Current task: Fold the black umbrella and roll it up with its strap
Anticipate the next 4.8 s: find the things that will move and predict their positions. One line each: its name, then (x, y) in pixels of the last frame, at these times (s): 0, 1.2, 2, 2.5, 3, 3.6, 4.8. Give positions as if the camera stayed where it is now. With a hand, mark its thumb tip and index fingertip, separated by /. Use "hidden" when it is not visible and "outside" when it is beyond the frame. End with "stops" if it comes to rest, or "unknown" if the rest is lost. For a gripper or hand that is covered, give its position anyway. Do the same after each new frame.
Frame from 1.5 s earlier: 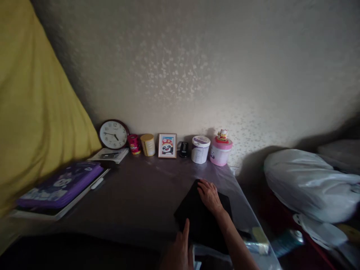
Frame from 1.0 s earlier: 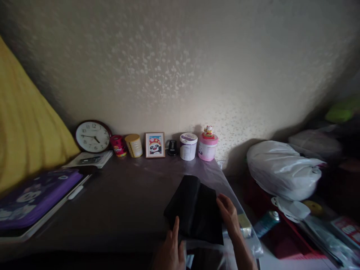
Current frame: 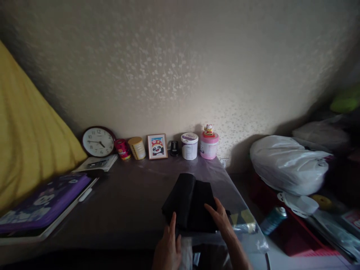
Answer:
left hand: (176, 235)/(174, 214) (176, 240)/(174, 215) (177, 240)/(175, 216) (177, 241)/(173, 211) (177, 240)/(179, 214) (177, 239)/(175, 213) (178, 242)/(175, 213)
right hand: (206, 203)/(208, 197) (197, 190)/(197, 183) (181, 188)/(185, 181) (178, 190)/(181, 181) (177, 192)/(179, 181) (180, 193)/(175, 191) (195, 180)/(192, 176)

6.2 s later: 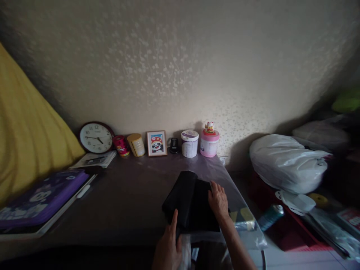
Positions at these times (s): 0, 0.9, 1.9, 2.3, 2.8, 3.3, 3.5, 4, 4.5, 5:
left hand: (177, 236)/(175, 211) (177, 235)/(175, 211) (178, 236)/(175, 211) (177, 237)/(175, 211) (177, 236)/(175, 211) (176, 238)/(168, 213) (177, 237)/(169, 207) (176, 236)/(172, 208) stops
right hand: (211, 191)/(209, 183) (214, 199)/(212, 195) (204, 208)/(207, 197) (191, 203)/(193, 190) (180, 201)/(181, 187) (174, 206)/(169, 204) (176, 204)/(171, 202) (180, 202)/(174, 202) (191, 179)/(186, 174) (193, 182)/(186, 179)

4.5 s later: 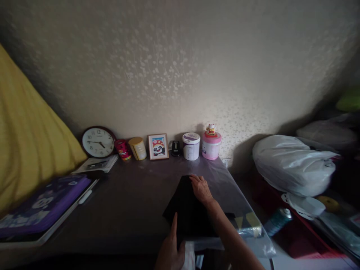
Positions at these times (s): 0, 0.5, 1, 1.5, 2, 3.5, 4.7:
right hand: (193, 183)/(188, 178) (196, 186)/(189, 183) (208, 192)/(204, 184) (212, 199)/(212, 194) (208, 199)/(209, 196) (193, 193)/(195, 187) (185, 210)/(179, 199)

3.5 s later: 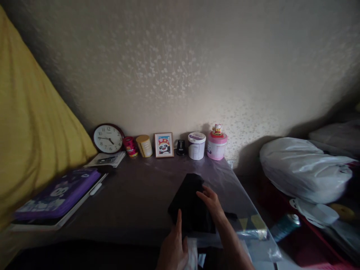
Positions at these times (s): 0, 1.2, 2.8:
right hand: (198, 192)/(199, 186) (190, 207)/(183, 196) (194, 198)/(185, 194)

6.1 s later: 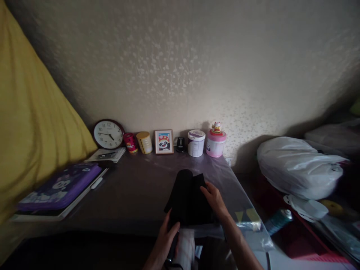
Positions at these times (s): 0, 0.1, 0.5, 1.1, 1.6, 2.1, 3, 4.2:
right hand: (201, 187)/(200, 185) (198, 186)/(198, 183) (189, 183)/(189, 179) (181, 187)/(181, 181) (180, 186)/(179, 183) (180, 201)/(174, 199) (182, 216)/(177, 216) (189, 186)/(183, 183)

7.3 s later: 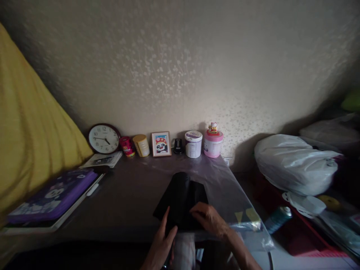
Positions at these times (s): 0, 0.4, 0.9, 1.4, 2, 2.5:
right hand: (195, 213)/(190, 214) (208, 193)/(207, 190) (204, 191)/(204, 190) (201, 193)/(202, 190) (203, 193)/(203, 191) (200, 186)/(199, 183)

